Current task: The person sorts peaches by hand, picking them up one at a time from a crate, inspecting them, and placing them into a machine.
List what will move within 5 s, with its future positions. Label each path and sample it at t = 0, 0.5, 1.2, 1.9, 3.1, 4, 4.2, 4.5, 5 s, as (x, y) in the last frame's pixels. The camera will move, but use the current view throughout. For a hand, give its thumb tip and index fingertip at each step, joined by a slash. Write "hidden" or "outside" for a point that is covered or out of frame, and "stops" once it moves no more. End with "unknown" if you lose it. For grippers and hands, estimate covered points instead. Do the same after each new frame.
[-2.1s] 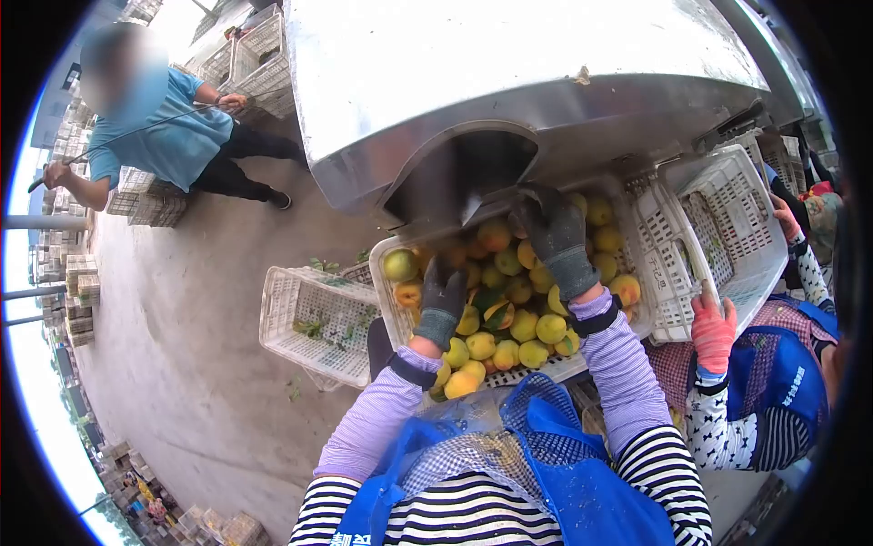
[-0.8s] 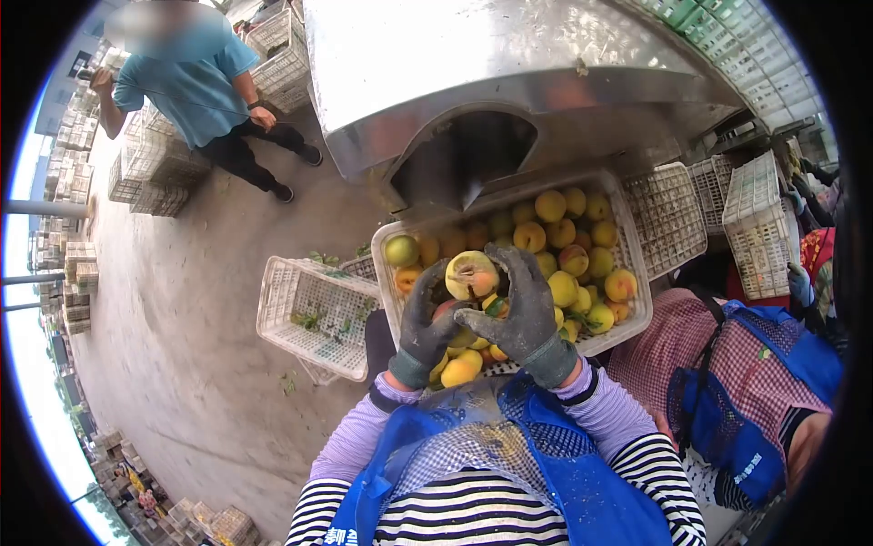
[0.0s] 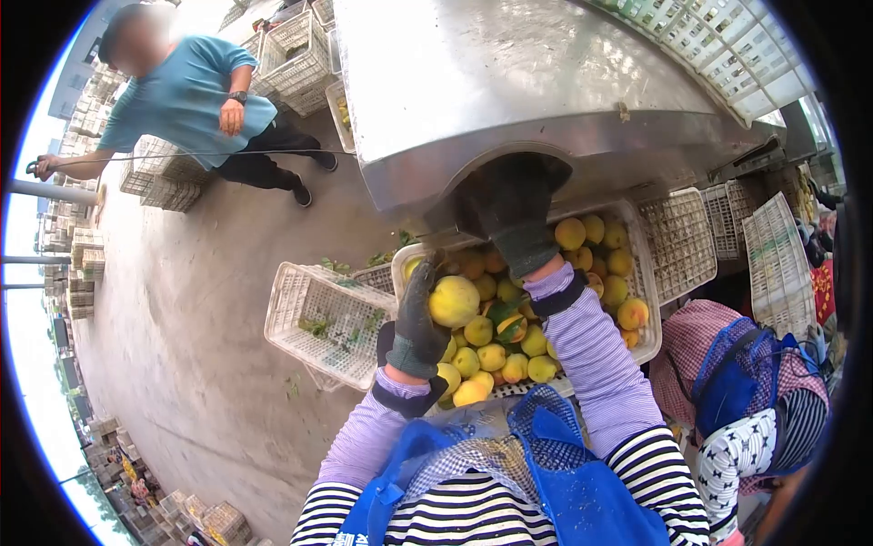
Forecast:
yellow peach with red blush: (454, 300) (506, 300) (472, 187) hidden hidden hidden hidden hidden hidden
greenish-yellow peach: (415, 269) (415, 269) (415, 269) hidden (452, 304) (510, 295) (498, 273) (473, 209) hidden
left hand: (462, 294)/(447, 262) (500, 318)/(479, 273) (419, 294)/(405, 271) (435, 282)/(436, 266) (444, 295)/(452, 272) (513, 322)/(493, 274) (505, 298)/(480, 263) (434, 280)/(425, 252) (405, 303)/(393, 285)
right hand: (460, 183)/(479, 154) (485, 329)/(520, 272) (460, 204)/(487, 165) (469, 266)/(467, 251) (461, 224)/(489, 186) (498, 329)/(544, 264) (483, 302)/(533, 244) (465, 224)/(493, 183) (427, 304)/(422, 282)

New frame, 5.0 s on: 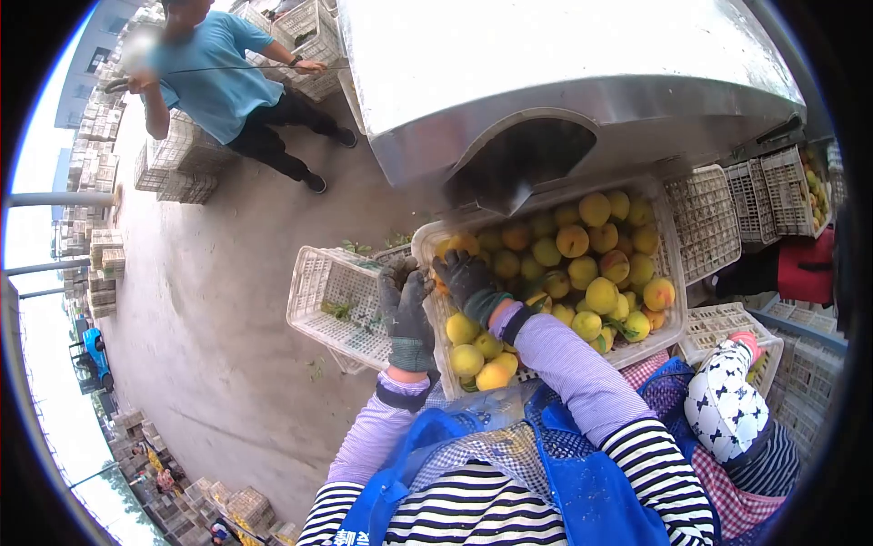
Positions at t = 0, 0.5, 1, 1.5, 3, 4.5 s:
orange-red peach: hidden (525, 266) (523, 300) (512, 224) hidden hidden
yellow peach: hidden hidden (491, 343) (473, 316) (534, 271) hidden
yellow-orange peach: (492, 375) (492, 375) (492, 375) (492, 375) (492, 375) (505, 393)
left hand: (422, 281)/(410, 262) (486, 243)/(454, 232) (497, 313)/(498, 280) (475, 300)/(467, 268) (523, 290)/(516, 265) (506, 385)/(512, 371)
right hand: (448, 282)/(442, 260) (535, 283)/(529, 258) (516, 342)/(538, 273) (497, 251)/(530, 204) (520, 301)/(557, 242) (525, 311)/(526, 288)

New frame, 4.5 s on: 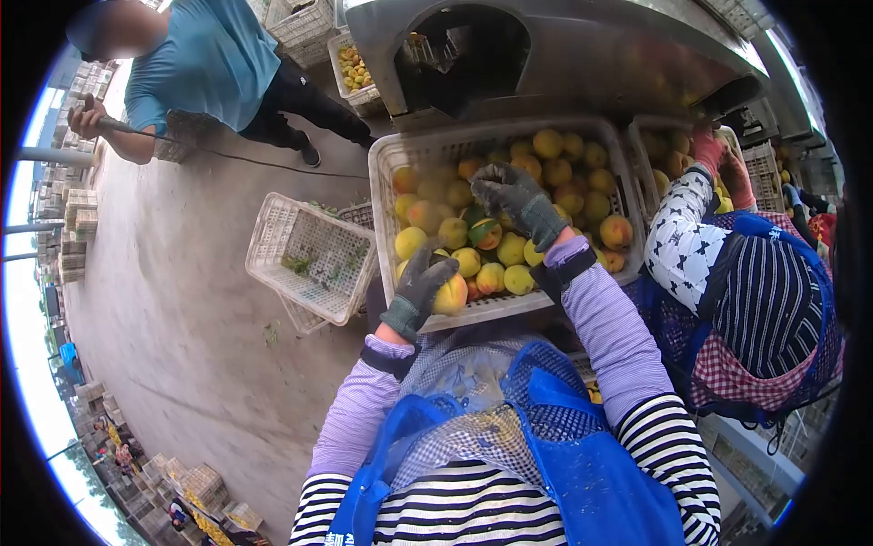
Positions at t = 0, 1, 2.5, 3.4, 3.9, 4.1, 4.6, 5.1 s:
yellow-orange peach: (449, 292) (355, 300) (475, 247) (438, 144) (463, 108) (447, 64) hidden hidden
pale yellow peach: hidden (484, 218) (510, 192) hidden hidden hidden hidden hidden
left hand: (448, 276)/(455, 262) (355, 274)/(359, 264) (484, 207)/(482, 175) (405, 129)/(429, 122) (401, 127)/(428, 121) (379, 156)/(398, 153) (435, 276)/(436, 261) (462, 223)/(465, 191)
right hand: (469, 198)/(472, 183) (484, 214)/(485, 187) (494, 225)/(520, 162) (435, 92)/(474, 43) (451, 136)/(486, 86) (431, 80)/(462, 53) (449, 252)/(454, 217) (477, 228)/(502, 168)

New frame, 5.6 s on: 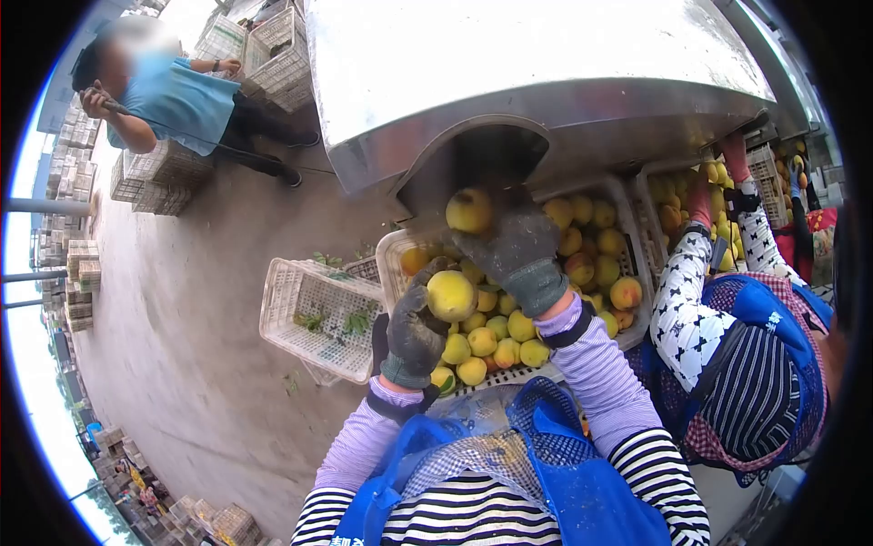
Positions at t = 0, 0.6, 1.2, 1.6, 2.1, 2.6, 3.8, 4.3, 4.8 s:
greenish-yellow peach: (452, 295) (479, 299) (455, 159) hidden hidden hidden hidden hidden hidden
yellow peach with red blush: hidden hidden hidden hidden hidden (451, 321) (430, 282) (494, 307) (465, 209)
yellow peach with pink blush: hidden hidden hidden hidden hidden (447, 365) (433, 345) (483, 368) (439, 304)
left hand: (422, 288)/(442, 260) (445, 292)/(471, 265) (415, 299)/(397, 274) (452, 318)/(439, 285) (451, 320)/(439, 287) (439, 335)/(449, 310) (411, 295)/(445, 286) (473, 308)/(484, 277) (415, 241)/(449, 235)
right hand: (453, 236)/(483, 187) (468, 333)/(491, 265) (437, 176)/(468, 150) (467, 291)/(459, 280) (450, 297)/(451, 286) (509, 336)/(490, 289) (460, 273)/(476, 203) (502, 322)/(493, 270) (453, 230)/(481, 190)

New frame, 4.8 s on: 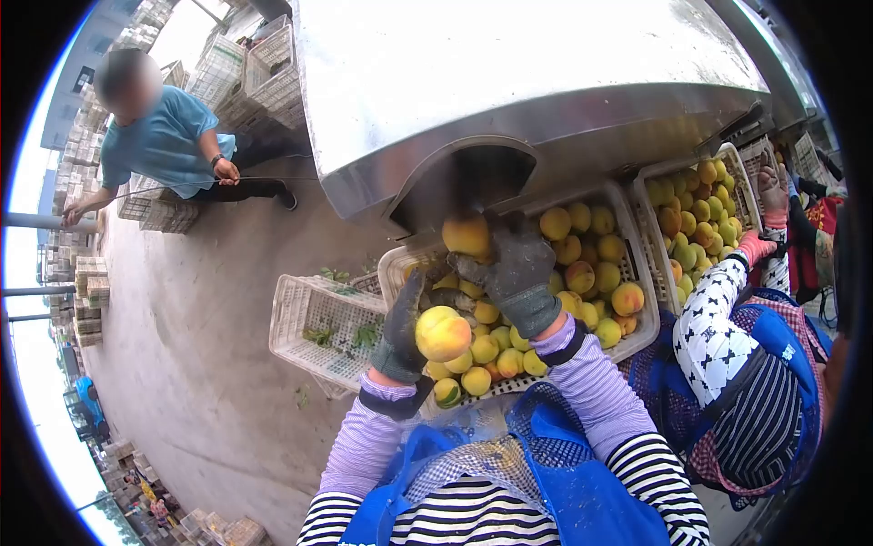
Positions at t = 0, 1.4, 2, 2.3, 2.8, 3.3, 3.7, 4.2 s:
yellow peach with pink blush: (443, 333) (459, 229) hidden hidden hidden hidden hidden hidden
large yellow-orange peach: hidden hidden hidden (553, 266) (559, 299) (527, 339) (537, 328) (509, 257)
greenish-yellow peach: hidden hidden hidden hidden (482, 328) (485, 320) (491, 320) (453, 291)
pale green-yellow peach: hidden hidden hidden hidden (484, 370) (489, 376) (500, 378) (477, 363)
left hand: (416, 270)/(452, 261) (405, 288)/(410, 267) (480, 346)/(459, 322) (468, 341)/(452, 322) (486, 342)/(481, 310) (487, 346)/(482, 307) (494, 346)/(487, 305) (457, 322)/(426, 266)
right hand: (455, 258)/(483, 214) (445, 249)/(479, 202) (543, 232)/(564, 204) (561, 285)/(559, 246) (555, 344)/(565, 269) (525, 387)/(524, 307) (516, 366)/(550, 289) (479, 296)/(524, 217)

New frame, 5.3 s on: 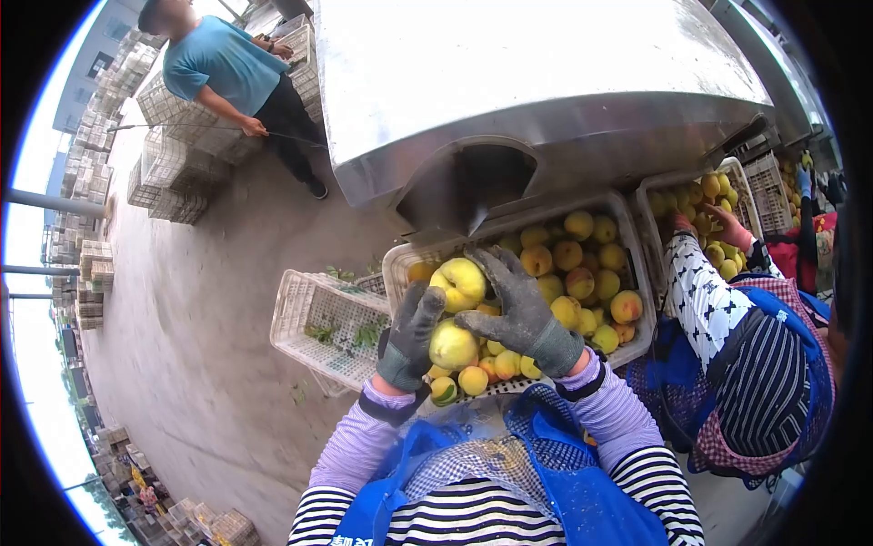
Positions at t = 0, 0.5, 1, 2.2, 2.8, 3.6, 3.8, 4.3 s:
greenish-yellow peach: (457, 284) (449, 181) hidden hidden hidden hidden hidden hidden
pale green-yellow peach: (453, 344) (436, 297) (475, 296) hidden hidden hidden hidden hidden
yellow-orange peach: hidden hidden hidden (568, 303) (496, 308) hidden hidden hidden
yellow peach with leaves: hidden hidden hidden (554, 335) (465, 342) (433, 282) (471, 277) (458, 196)
left hand: (430, 287)/(458, 282) (399, 250)/(429, 250) (457, 295)/(461, 274) (562, 353)/(551, 318) (461, 312)/(479, 290) (407, 273)/(447, 257) (434, 277)/(468, 261) (425, 273)/(430, 254)
right hand: (462, 319)/(472, 252) (439, 205)/(460, 162) (465, 329)/(489, 264) (557, 314)/(582, 288) (478, 340)/(514, 272) (447, 317)/(476, 258) (456, 309)/(487, 252) (447, 209)/(467, 174)

